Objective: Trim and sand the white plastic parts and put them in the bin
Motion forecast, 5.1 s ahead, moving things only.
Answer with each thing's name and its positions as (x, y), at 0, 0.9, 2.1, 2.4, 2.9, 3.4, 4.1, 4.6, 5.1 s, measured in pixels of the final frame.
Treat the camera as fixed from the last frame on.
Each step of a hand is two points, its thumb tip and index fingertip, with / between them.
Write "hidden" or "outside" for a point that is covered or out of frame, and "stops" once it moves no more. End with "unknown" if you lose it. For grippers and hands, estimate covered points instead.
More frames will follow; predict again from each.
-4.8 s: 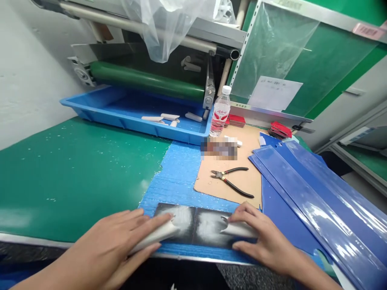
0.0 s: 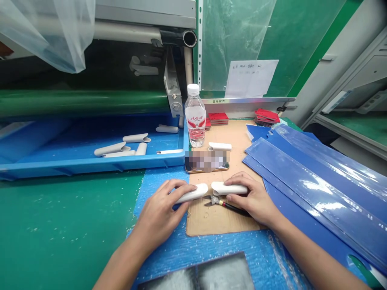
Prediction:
right hand: (227, 196)/(224, 186) (231, 195)/(232, 188) (231, 196)/(232, 190) stops

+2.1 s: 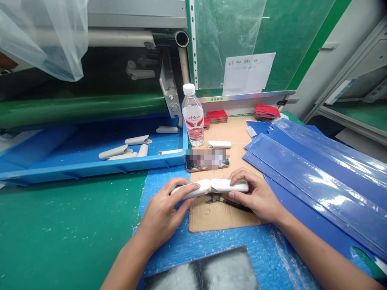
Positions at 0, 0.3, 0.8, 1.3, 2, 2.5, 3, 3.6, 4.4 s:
white plastic part: (192, 189) (192, 189) (191, 190) (191, 188) (191, 188) (191, 189) (191, 189) (191, 190) (183, 190)
right hand: (230, 192)/(232, 187) (230, 193)/(232, 188) (230, 193)/(232, 189) (230, 193)/(232, 189) (232, 193)/(233, 189) (232, 194)/(233, 189) (231, 195)/(232, 189) (231, 195)/(232, 190) (233, 181)/(232, 184)

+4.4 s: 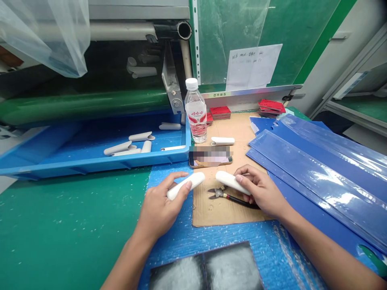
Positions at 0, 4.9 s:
left hand: (191, 185)/(189, 177) (79, 164)/(75, 158)
right hand: (236, 177)/(236, 181) (231, 185)/(229, 191)

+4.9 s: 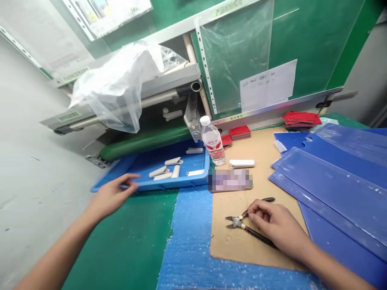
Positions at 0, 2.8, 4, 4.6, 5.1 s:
white plastic part: (163, 176) (178, 194) (227, 235) (227, 231) (227, 234)
white plastic part: (158, 172) (168, 227) hidden hidden hidden
left hand: (136, 186)/(135, 181) (171, 203)/(175, 198) unknown
right hand: (252, 214)/(250, 220) (250, 213)/(249, 217) (240, 242)/(237, 226) (241, 242)/(244, 227) (234, 268)/(236, 237)

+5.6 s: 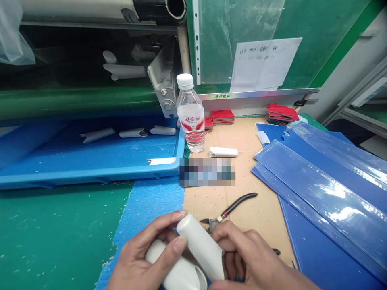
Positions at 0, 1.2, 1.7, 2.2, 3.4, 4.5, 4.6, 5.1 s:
black-handled cutting pliers: (225, 216) (225, 216) (230, 226) (247, 207) (231, 244) (240, 219) stops
white plastic part: (201, 246) (173, 253) (174, 267) (174, 276) outside (190, 238) (188, 243) (188, 240)
white plastic part: (175, 267) (143, 278) outside outside outside outside outside outside
left hand: (185, 233)/(181, 218) (171, 230)/(170, 209) (180, 247)/(183, 221) (180, 249)/(184, 223) outside/(189, 253) (179, 259)/(187, 224) (180, 261)/(189, 225) (185, 255)/(196, 227)
right hand: outside/(212, 255) (227, 264)/(225, 241) (257, 245)/(229, 222) (259, 223)/(241, 199) (244, 259)/(226, 234) (246, 232)/(237, 219) (248, 235)/(235, 220) (251, 233)/(237, 223)

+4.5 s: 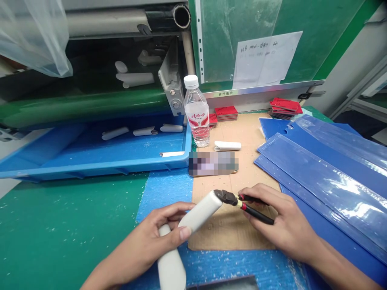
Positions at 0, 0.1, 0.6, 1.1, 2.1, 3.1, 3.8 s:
black-handled cutting pliers: (243, 203) (241, 205) (244, 205) (255, 212) (245, 209) (241, 208) (238, 212)
white plastic part: (199, 213) (198, 217) (197, 214) (201, 220) (162, 180) (164, 183) (164, 183)
white plastic part: (171, 262) (173, 262) (176, 261) (178, 267) (153, 202) (153, 224) (180, 221)
left hand: (190, 229)/(196, 206) (192, 230)/(198, 206) (195, 226)/(203, 208) (201, 232)/(210, 222) (158, 183)/(146, 171) (168, 213)/(172, 223) (187, 219)/(191, 222)
right hand: (247, 211)/(239, 199) (249, 214)/(237, 200) (252, 212)/(239, 203) (248, 230)/(233, 207) (241, 228)/(232, 212) (241, 229)/(230, 208) (239, 230)/(229, 209)

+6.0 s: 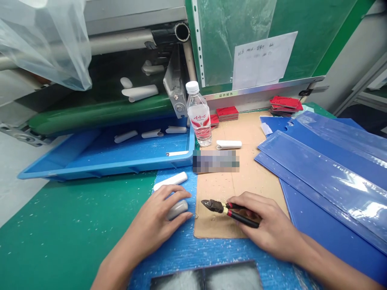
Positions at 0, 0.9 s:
black-handled cutting pliers: (230, 211) (221, 212)
white plastic part: (176, 210) (162, 183)
left hand: (187, 212)/(191, 199) (150, 146)/(148, 141)

